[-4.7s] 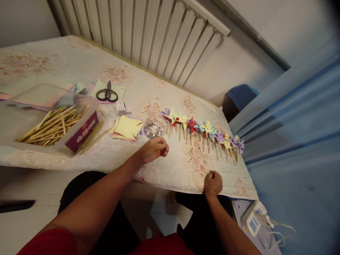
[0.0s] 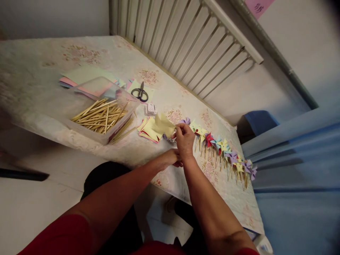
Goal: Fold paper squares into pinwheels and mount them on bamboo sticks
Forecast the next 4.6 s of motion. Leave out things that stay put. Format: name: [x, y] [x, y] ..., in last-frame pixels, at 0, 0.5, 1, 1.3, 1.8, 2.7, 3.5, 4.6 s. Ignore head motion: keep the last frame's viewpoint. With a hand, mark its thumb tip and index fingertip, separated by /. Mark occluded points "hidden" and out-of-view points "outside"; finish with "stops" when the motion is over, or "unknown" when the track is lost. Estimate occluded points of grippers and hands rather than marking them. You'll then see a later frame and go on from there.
yellow paper square with diagonal cuts: [164, 126] [203, 147] [192, 171] [193, 173] [194, 170] [207, 188] stops
left hand: [184, 159]/[184, 160] [183, 160]/[183, 160] [176, 155]/[177, 154] [178, 156]/[180, 156] [182, 159]/[184, 158] [193, 174]/[195, 167] [185, 170]/[187, 161] [186, 171]/[187, 161]
right hand: [178, 128]/[176, 127] [213, 149]/[211, 148] [191, 182]/[187, 180] [197, 185]/[192, 178] [175, 183]/[182, 168] [175, 181]/[180, 166] [175, 182]/[183, 169] [186, 186]/[192, 171]

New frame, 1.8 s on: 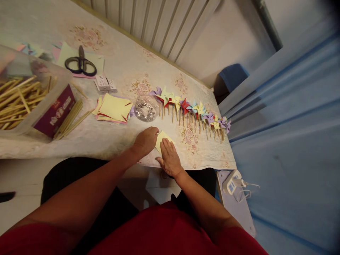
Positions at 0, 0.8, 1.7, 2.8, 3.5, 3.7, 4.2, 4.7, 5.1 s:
yellow paper square with diagonal cuts: [163, 141] [175, 151] stops
left hand: [155, 134]/[159, 133] [171, 145]/[172, 138] [164, 144]/[165, 135] [165, 145]/[165, 135] [165, 145]/[165, 135] [165, 145]/[165, 135] [165, 144]/[166, 135] [163, 142]/[165, 133] [163, 141]/[165, 133]
right hand: [156, 158]/[159, 143] [155, 157]/[157, 142] [155, 157]/[161, 143] [166, 157]/[169, 143] [164, 158]/[168, 144] [164, 157]/[169, 143] [159, 165]/[163, 148] [161, 167]/[162, 152] [161, 172]/[161, 157]

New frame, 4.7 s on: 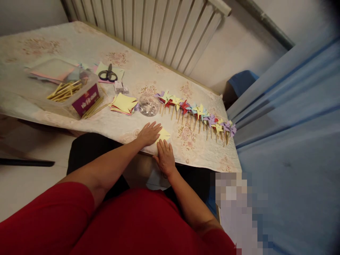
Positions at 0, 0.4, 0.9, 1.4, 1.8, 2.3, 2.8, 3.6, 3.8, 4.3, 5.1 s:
left hand: [159, 134]/[163, 128] [159, 134]/[162, 128] [159, 134]/[162, 128] [159, 134]/[161, 127] [151, 133]/[153, 126] [157, 133]/[160, 127] [160, 136]/[163, 129] unknown
right hand: [154, 155]/[157, 143] [154, 160]/[155, 146] [156, 146]/[161, 135] stops

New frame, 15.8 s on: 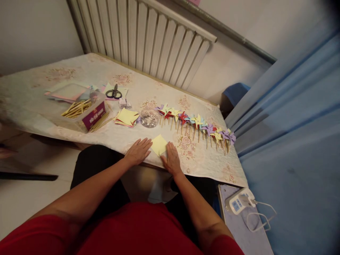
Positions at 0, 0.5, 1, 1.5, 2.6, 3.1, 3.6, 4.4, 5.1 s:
yellow paper square with diagonal cuts: [159, 145] [159, 145] [159, 145] [159, 145] [159, 145] [159, 145] [159, 145] [156, 136] [153, 122]
left hand: [149, 151]/[154, 144] [147, 151]/[151, 144] [158, 145]/[161, 139] [162, 146]/[164, 138] [160, 151]/[161, 141] unknown
right hand: [162, 155]/[167, 144] [161, 158]/[165, 147] [162, 158]/[167, 148] [162, 158]/[166, 148] [161, 158]/[166, 148] [155, 160]/[159, 148] [162, 159]/[165, 150] [165, 153]/[163, 150] [174, 141]/[172, 141]

